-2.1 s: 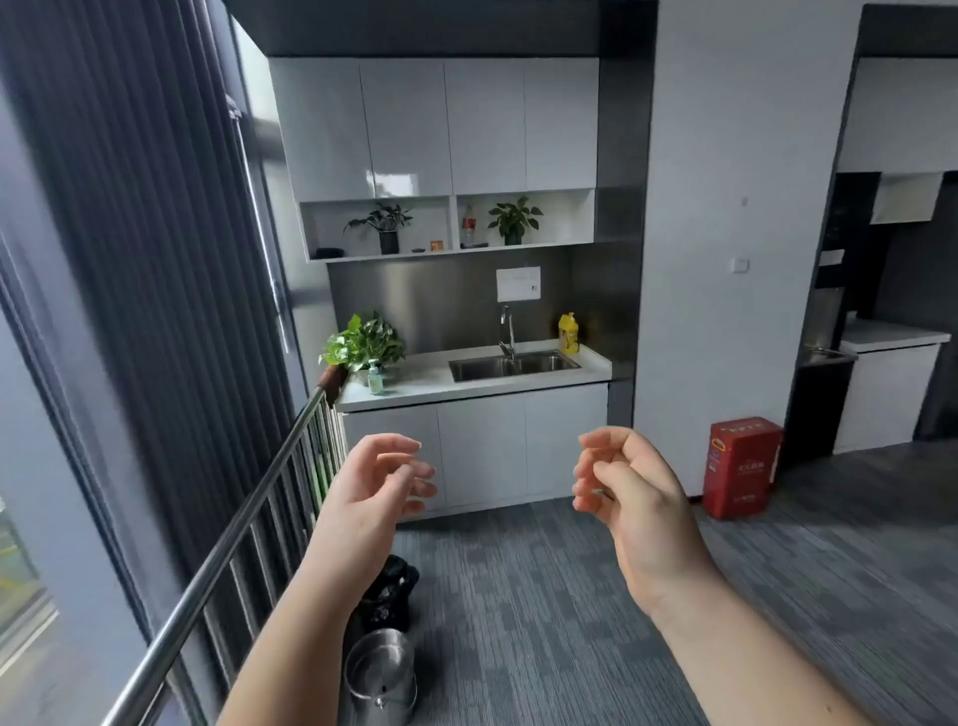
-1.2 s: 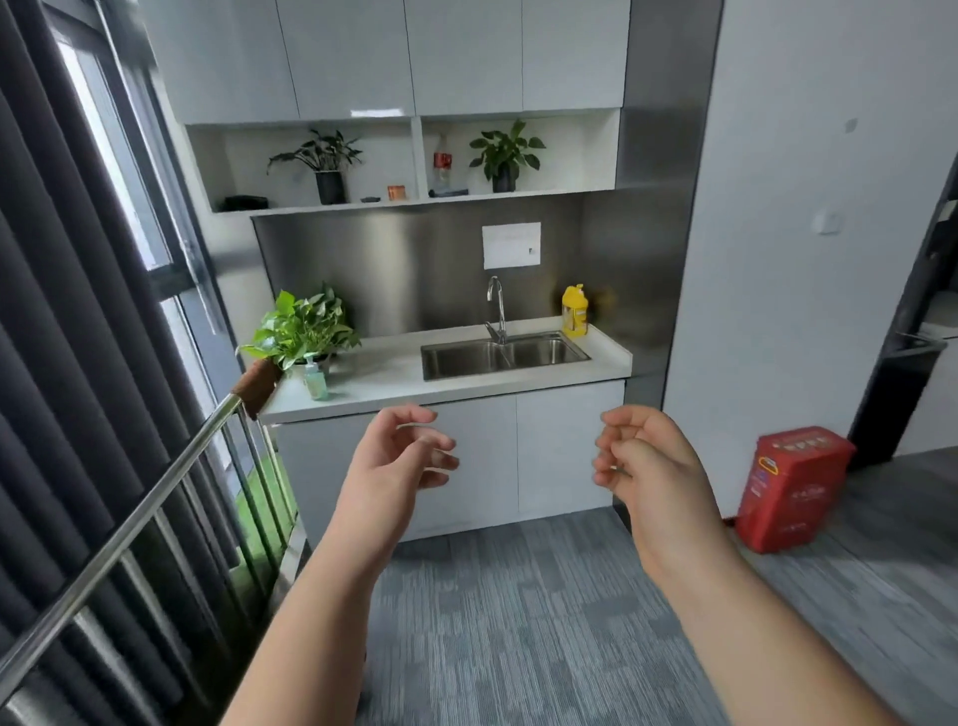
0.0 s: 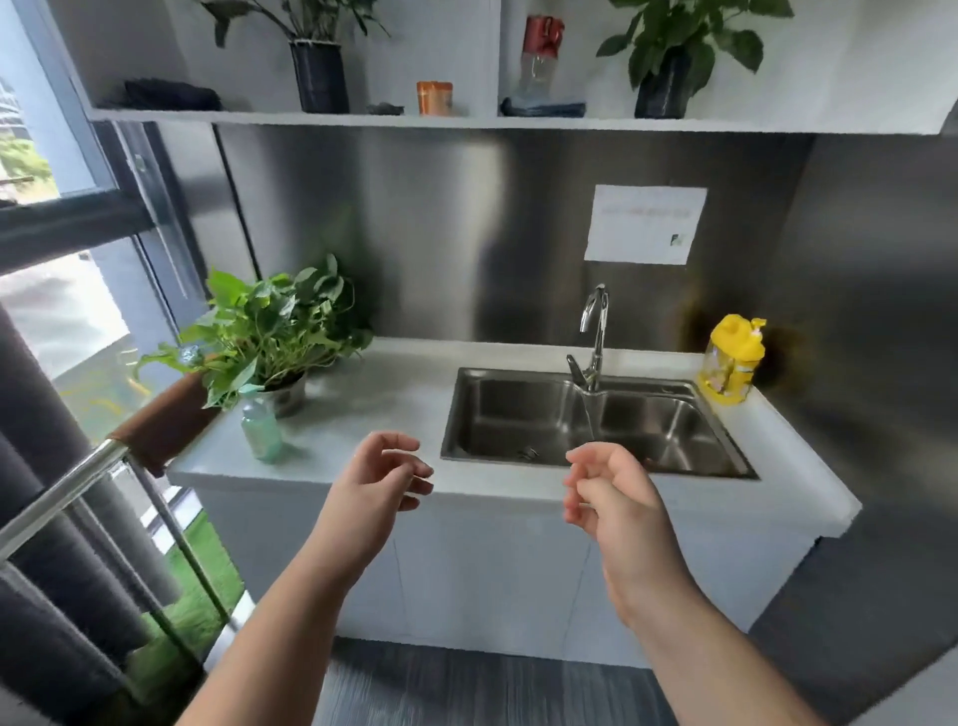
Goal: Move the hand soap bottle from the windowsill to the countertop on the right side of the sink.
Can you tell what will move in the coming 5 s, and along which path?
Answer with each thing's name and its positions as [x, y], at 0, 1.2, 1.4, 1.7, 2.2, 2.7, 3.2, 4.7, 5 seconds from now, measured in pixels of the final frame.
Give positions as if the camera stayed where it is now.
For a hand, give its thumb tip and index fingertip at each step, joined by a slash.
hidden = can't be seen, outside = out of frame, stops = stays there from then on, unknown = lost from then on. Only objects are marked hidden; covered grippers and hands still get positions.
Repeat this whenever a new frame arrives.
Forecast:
green hand soap pump bottle: [260, 427] [260, 427] [260, 427] [257, 420] [272, 401] [377, 396] [586, 414] [812, 442] [814, 441]
left hand: [406, 467]/[417, 451] [241, 415]/[226, 409] [250, 422]/[229, 412] [253, 423]/[243, 406] [269, 409]/[262, 385] [372, 408]/[372, 386] [582, 434]/[581, 405] [798, 468]/[794, 449] [798, 468]/[794, 445]
right hand: [579, 489]/[564, 462] [285, 415]/[286, 406] [269, 423]/[276, 408] [258, 420]/[265, 407] [274, 411]/[281, 393] [374, 409]/[387, 392] [586, 429]/[596, 413] [797, 467]/[817, 460] [795, 472]/[817, 463]

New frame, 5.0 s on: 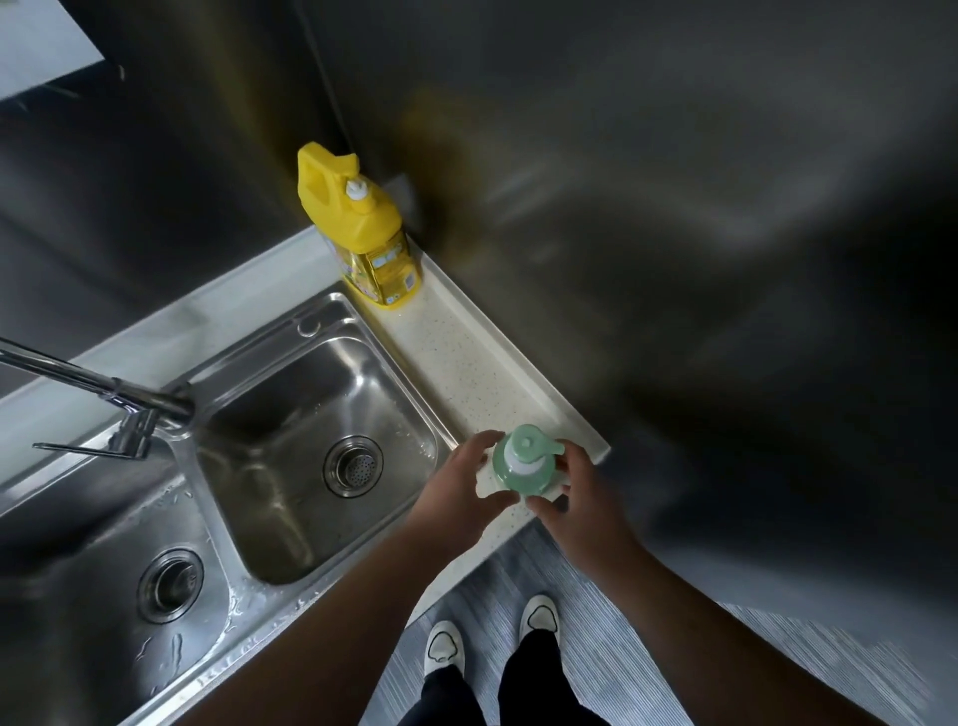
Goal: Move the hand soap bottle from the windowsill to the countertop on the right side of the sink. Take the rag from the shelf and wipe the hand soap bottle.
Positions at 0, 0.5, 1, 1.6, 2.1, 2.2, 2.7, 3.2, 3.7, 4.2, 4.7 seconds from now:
green hand soap pump bottle: [525, 461] [518, 485] stops
blue rag with dark trim: hidden hidden hidden hidden hidden hidden hidden hidden hidden outside [646, 576]
left hand: [521, 495]/[503, 432] [444, 484]/[439, 443] [154, 592]/[159, 544] unknown
right hand: [520, 500]/[544, 442] [547, 524]/[552, 487] [495, 553]/[519, 478] unknown

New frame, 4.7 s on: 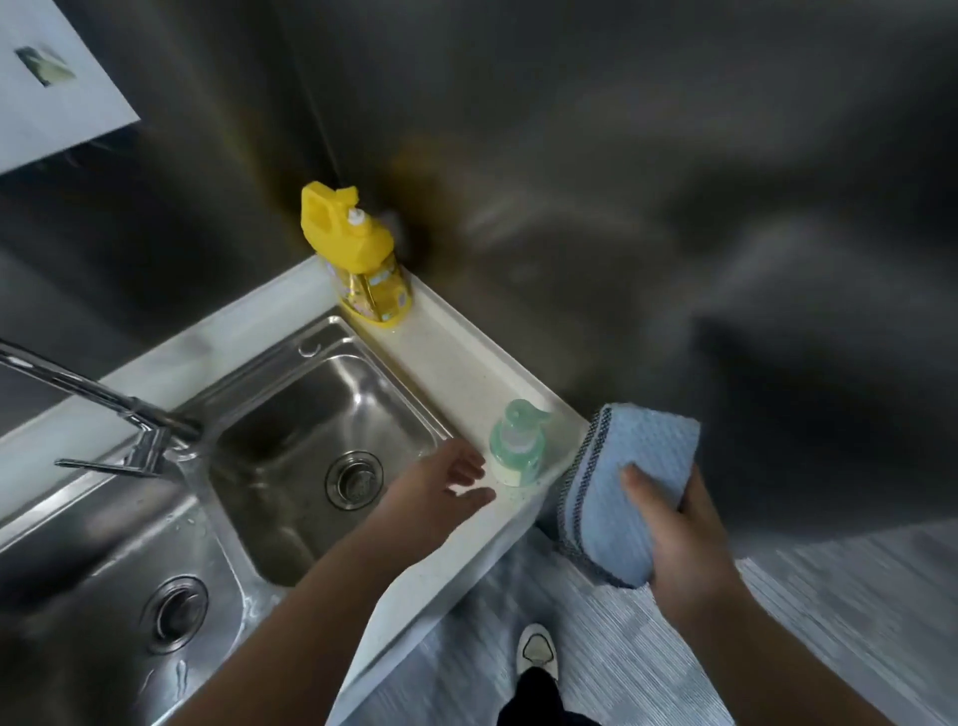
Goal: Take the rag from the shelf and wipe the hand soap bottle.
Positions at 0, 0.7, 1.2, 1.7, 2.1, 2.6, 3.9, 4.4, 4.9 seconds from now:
green hand soap pump bottle: [518, 446] [503, 461] [516, 437] [457, 316] hidden hidden hidden hidden hidden
blue rag with dark trim: [626, 491] [504, 423] [564, 441] [568, 303] outside hidden hidden hidden hidden
left hand: [493, 492]/[482, 465] [536, 458]/[527, 444] [538, 476]/[519, 420] [488, 396]/[435, 259] unknown
right hand: [610, 469]/[627, 443] [529, 443]/[488, 394] [585, 455]/[555, 406] [563, 289]/[556, 244] unknown

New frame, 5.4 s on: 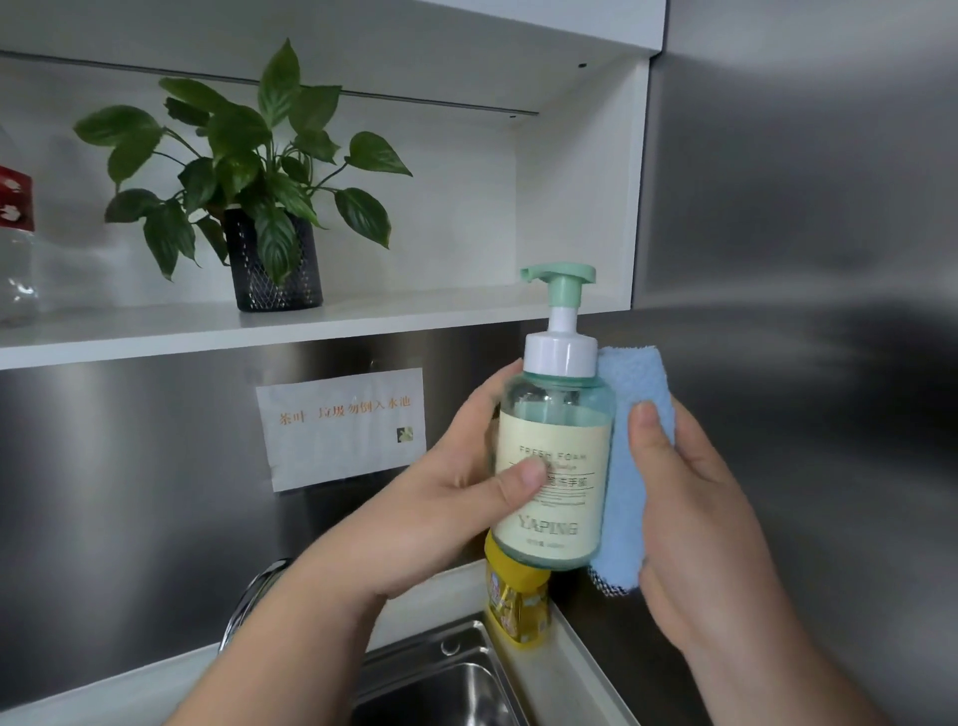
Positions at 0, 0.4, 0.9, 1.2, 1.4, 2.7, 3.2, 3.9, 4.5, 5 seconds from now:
green hand soap pump bottle: [554, 442] [545, 447] [543, 485] [574, 479] [562, 520] [577, 520] [564, 495] [569, 524] [573, 497] [568, 470]
blue rag with dark trim: [629, 457] [616, 447] [627, 484] [677, 488] [679, 511] [659, 506] [582, 413] [692, 469] [619, 434] [596, 619]
left hand: [551, 469]/[539, 366] [602, 480]/[555, 382] [592, 518]/[554, 421] [596, 530]/[533, 370] [614, 596]/[539, 388] [621, 566]/[600, 442] [632, 522]/[557, 445] [617, 557]/[585, 479] [621, 538]/[579, 473] [610, 489]/[570, 446]
right hand: [634, 403]/[601, 382] [604, 448]/[612, 367] [600, 450]/[611, 393] [695, 461]/[662, 389] [629, 521]/[682, 454] [658, 492]/[663, 457] [646, 435]/[581, 390] [723, 418]/[710, 401] [620, 452]/[608, 404] [626, 545]/[571, 536]

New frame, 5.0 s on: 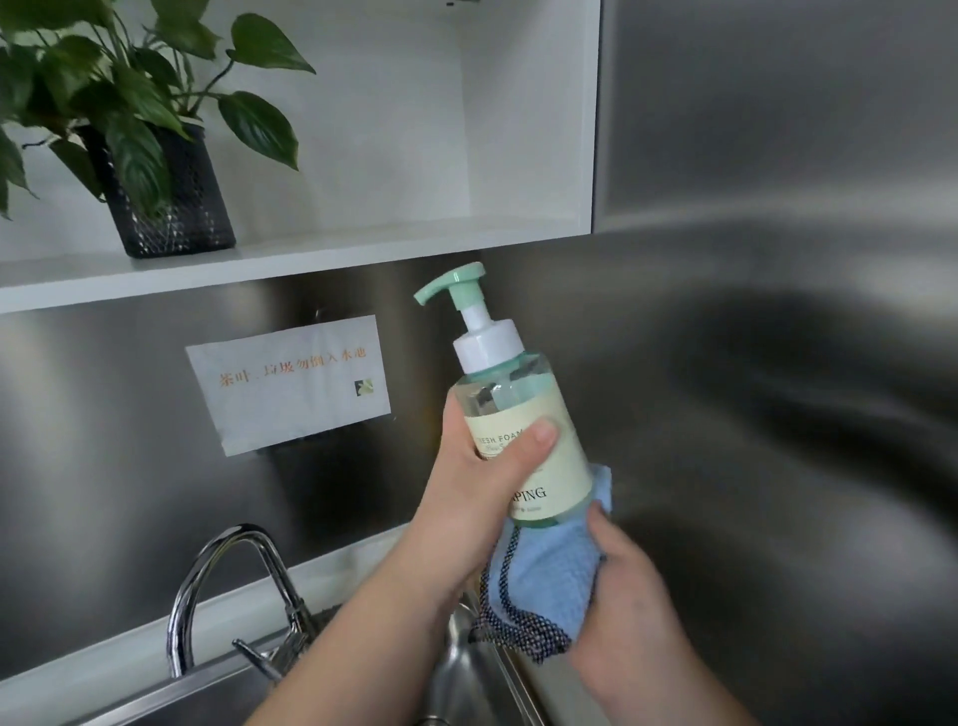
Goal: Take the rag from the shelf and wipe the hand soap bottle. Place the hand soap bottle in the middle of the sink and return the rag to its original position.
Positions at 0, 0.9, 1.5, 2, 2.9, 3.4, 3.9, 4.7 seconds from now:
green hand soap pump bottle: [513, 415] [479, 597] [408, 587] [389, 550] [383, 530] stops
blue rag with dark trim: [542, 576] [571, 682] outside stops
left hand: [557, 434]/[518, 388] [508, 637]/[474, 569] [441, 638]/[403, 572] [393, 588]/[377, 553] [390, 552]/[378, 518] [392, 555]/[376, 520] [392, 564]/[368, 516] [387, 565]/[365, 518]
right hand: [580, 491]/[524, 485] [593, 697]/[563, 663] [422, 626]/[429, 607] [394, 578]/[401, 530] [389, 554]/[388, 510] [390, 557]/[388, 512] [392, 562]/[395, 508] [395, 565]/[398, 528]

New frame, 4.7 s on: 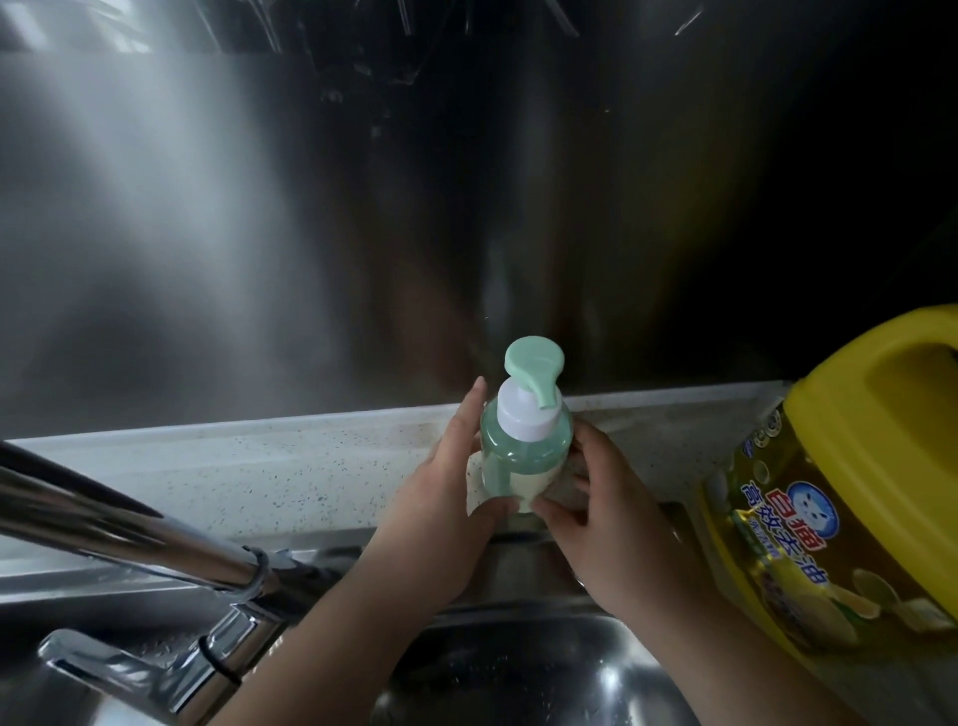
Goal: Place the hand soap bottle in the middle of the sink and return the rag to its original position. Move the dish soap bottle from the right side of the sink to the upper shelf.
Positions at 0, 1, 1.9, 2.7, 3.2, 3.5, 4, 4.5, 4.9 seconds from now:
yellow dish soap jug: [846, 486] [846, 486] [846, 486] [846, 486] [846, 486] [846, 486] [843, 495] [817, 622] hidden
left hand: [511, 500]/[481, 377] outside unknown
right hand: [531, 505]/[554, 417] outside unknown

